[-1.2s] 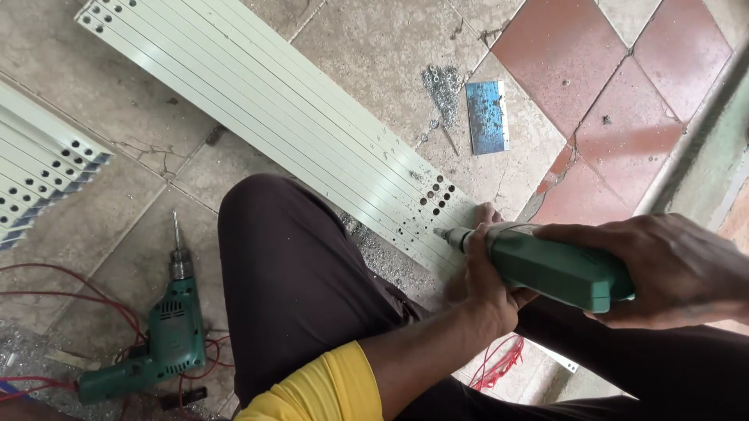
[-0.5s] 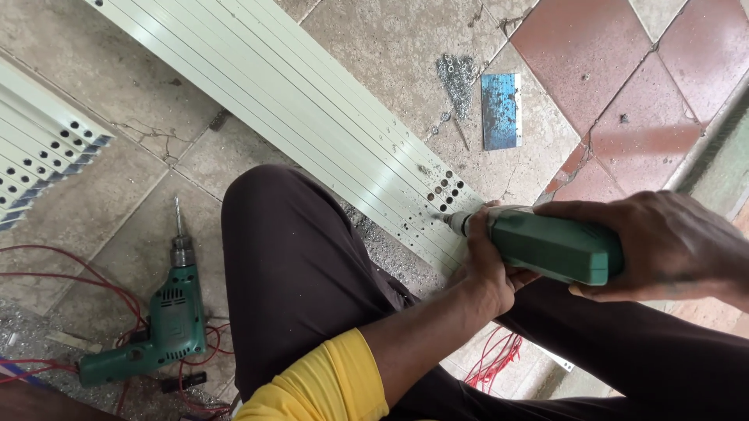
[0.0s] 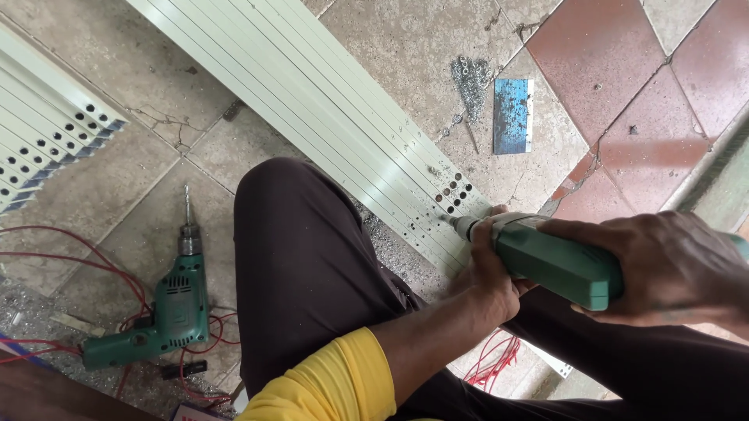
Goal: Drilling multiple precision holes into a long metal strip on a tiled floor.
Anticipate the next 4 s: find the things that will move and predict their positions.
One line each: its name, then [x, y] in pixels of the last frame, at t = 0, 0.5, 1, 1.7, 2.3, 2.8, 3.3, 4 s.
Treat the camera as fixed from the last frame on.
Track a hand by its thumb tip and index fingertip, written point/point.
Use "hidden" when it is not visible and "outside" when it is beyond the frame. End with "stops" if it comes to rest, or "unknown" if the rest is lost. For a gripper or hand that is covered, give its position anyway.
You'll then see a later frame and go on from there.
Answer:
green electric drill with a stubby bit: [544, 257] [544, 241] [530, 262] [532, 266] [527, 244] [522, 260] [522, 271] [525, 263]
left hand: [485, 216]/[518, 222] [486, 214]/[519, 231] [469, 227]/[504, 212] [478, 227]/[501, 222] [468, 220]/[503, 214] [483, 222]/[545, 212] [481, 231]/[524, 210] [487, 225]/[531, 208]
right hand: [591, 313]/[552, 231] [585, 287]/[550, 210] [564, 312]/[530, 245] [578, 311]/[543, 234] [573, 296]/[531, 227] [553, 312]/[519, 253] [558, 331]/[520, 267] [562, 320]/[526, 248]

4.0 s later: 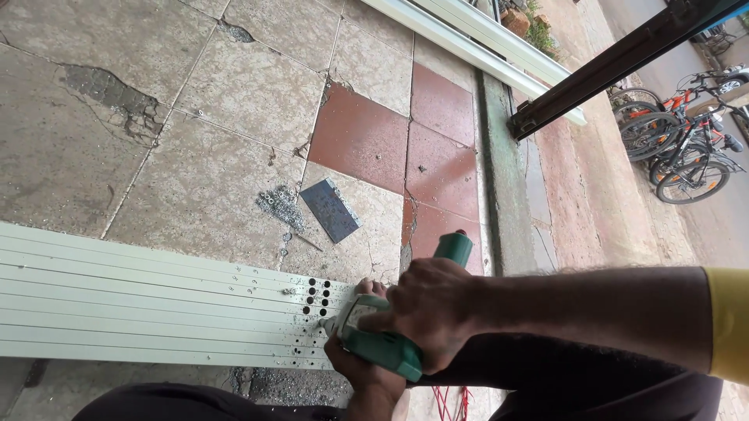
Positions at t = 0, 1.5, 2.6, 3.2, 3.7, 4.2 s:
green electric drill with a stubby bit: [379, 334] [367, 312] hidden [377, 289] [375, 308] [392, 295]
left hand: [337, 321]/[364, 281] [345, 309]/[370, 312] unknown
right hand: [423, 369]/[367, 325] [429, 313]/[399, 299] [401, 269]/[360, 261] [430, 326]/[366, 276] [449, 336]/[370, 275] [437, 323]/[382, 269]

